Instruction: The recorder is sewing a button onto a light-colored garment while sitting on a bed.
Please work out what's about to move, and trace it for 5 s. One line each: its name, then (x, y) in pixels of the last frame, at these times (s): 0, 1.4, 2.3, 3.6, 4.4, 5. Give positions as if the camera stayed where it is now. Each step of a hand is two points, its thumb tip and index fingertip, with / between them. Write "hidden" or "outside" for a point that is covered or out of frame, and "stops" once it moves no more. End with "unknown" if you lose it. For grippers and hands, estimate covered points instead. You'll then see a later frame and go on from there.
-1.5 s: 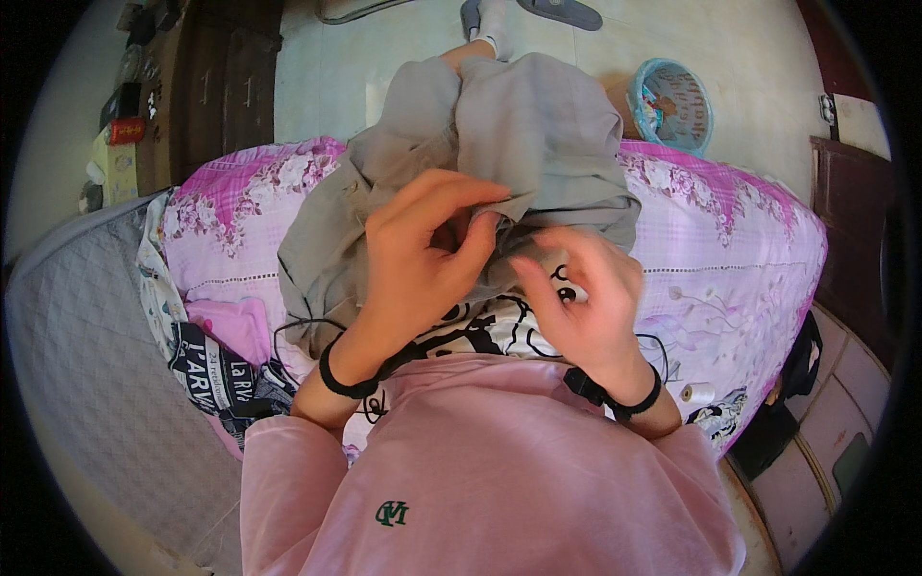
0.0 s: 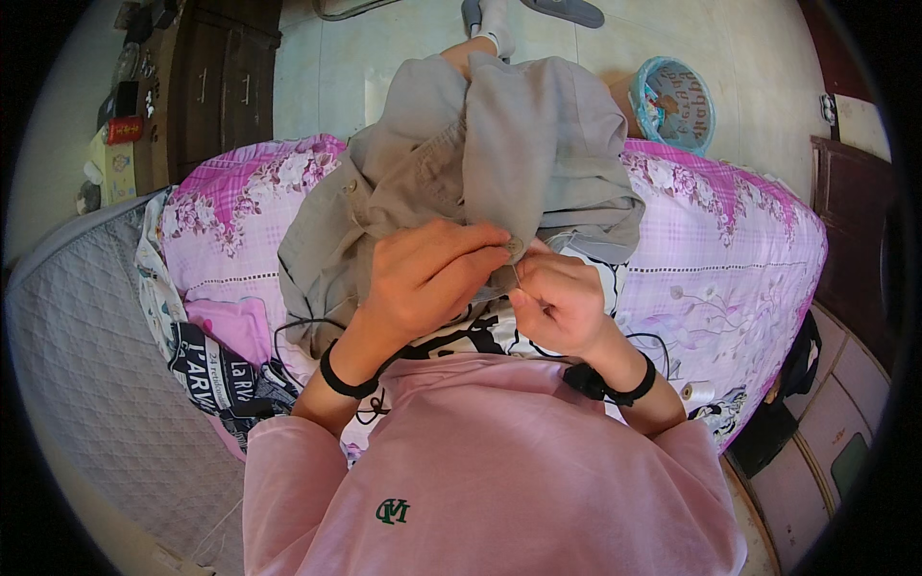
sewing needle with white thread: (517, 278) (514, 292) (516, 295) (520, 274) (505, 258) (507, 258)
left hand: (484, 262)/(495, 249) (480, 291)/(496, 266) (479, 295)/(497, 269) (481, 269)/(494, 249) (479, 246)/(486, 230) (487, 245)/(493, 224)
right hand: (511, 291)/(532, 303) (515, 302)/(537, 316) (520, 303)/(542, 318) (525, 296)/(542, 294) (523, 273)/(519, 255) (516, 270)/(516, 262)

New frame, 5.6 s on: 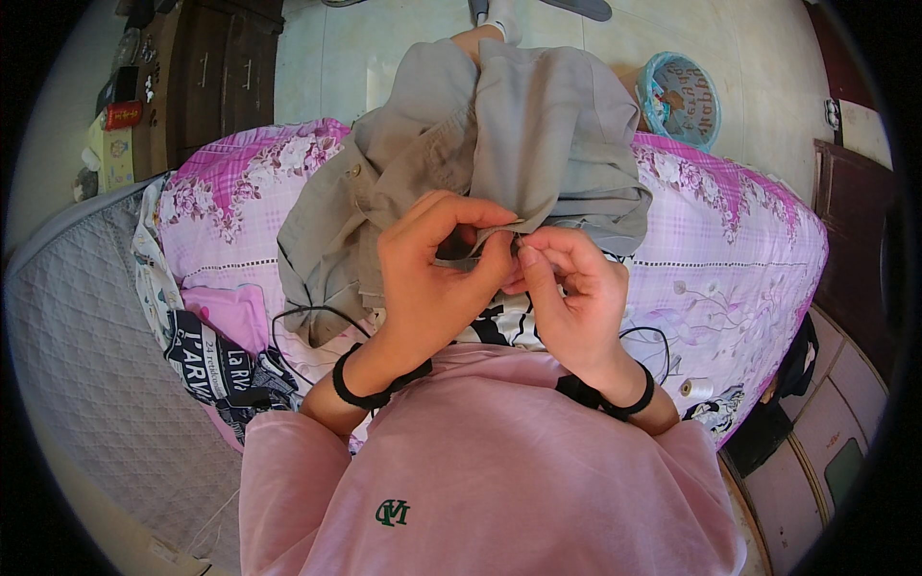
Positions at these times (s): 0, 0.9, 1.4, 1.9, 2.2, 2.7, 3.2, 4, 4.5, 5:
gray button-up shirt: (464, 161) (467, 165) (467, 165) (465, 165) (465, 166) (465, 166) (465, 167) (464, 165) (389, 176) (393, 183)
olive-brown button: hidden (518, 227) (522, 233) (520, 237) (520, 242) (518, 241) (521, 243) (519, 223) (498, 203) (501, 195)
sewing needle with white thread: (516, 248) (516, 251) hidden hidden hidden hidden (533, 234) (642, 112) (823, 189) (827, 262)
left hand: (495, 235)/(497, 218) (491, 245)/(501, 233) (501, 264)/(510, 245) (505, 267)/(506, 245) (502, 276)/(508, 249) (494, 275)/(505, 248) (496, 269)/(505, 243) (486, 241)/(503, 221) (476, 212)/(486, 199) (476, 202)/(488, 190)

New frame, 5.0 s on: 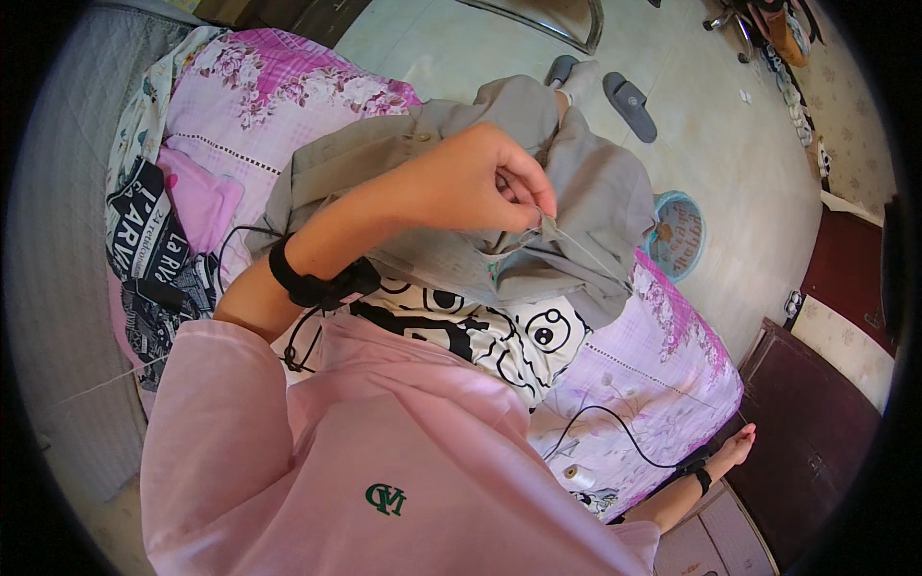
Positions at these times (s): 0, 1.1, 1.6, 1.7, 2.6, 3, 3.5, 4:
gray button-up shirt: (473, 166) (523, 188) (517, 179) (518, 179) (526, 174) (528, 175) (507, 164) (500, 166)
olive-brown button: (550, 225) (519, 240) (519, 254) (520, 254) (523, 259) (522, 258) hidden hidden
sewing needle with white thread: (745, 420) hidden (537, 251) (535, 254) (533, 251) (530, 251) (542, 243) (542, 254)
left hand: (530, 219)/(541, 216) (481, 246)/(506, 232) (484, 260)/(505, 246) (484, 258)/(506, 246) (497, 260)/(513, 247) (506, 255)/(514, 247) (526, 248)/(523, 244) (526, 249)/(523, 247)
right hand: (752, 434)/(752, 430) (696, 290)/(700, 275) (569, 266)/(579, 245) (570, 270)/(578, 246) (563, 282)/(563, 246) (559, 275)/(562, 249) (557, 266)/(559, 242) (552, 270)/(557, 248)

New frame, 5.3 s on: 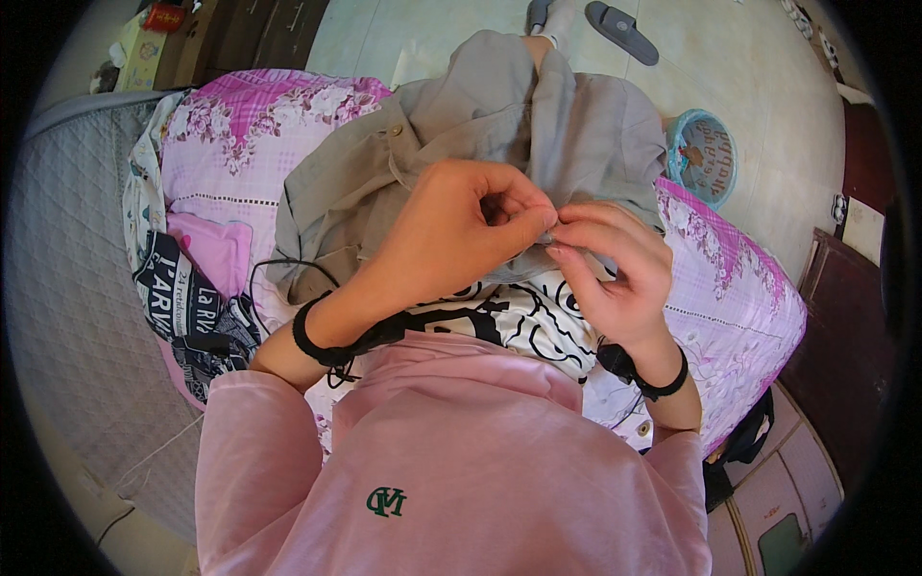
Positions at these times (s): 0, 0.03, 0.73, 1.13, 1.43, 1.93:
gray button-up shirt: (478, 140) (479, 140) (502, 154) (514, 149) (507, 143) (519, 145)
sewing needle with white thread: (549, 238) (548, 238) (781, 335) (770, 415) hidden hidden
left hand: (541, 220)/(537, 219) (542, 221)/(537, 219) (511, 236)/(521, 225) (496, 253)/(512, 234) (487, 244)/(507, 229) (492, 248)/(521, 236)
right hand: (565, 241)/(565, 228) (563, 240)/(564, 230) (800, 340)/(801, 336) (771, 418)/(772, 418) (750, 440)/(753, 439) (686, 494)/(689, 496)

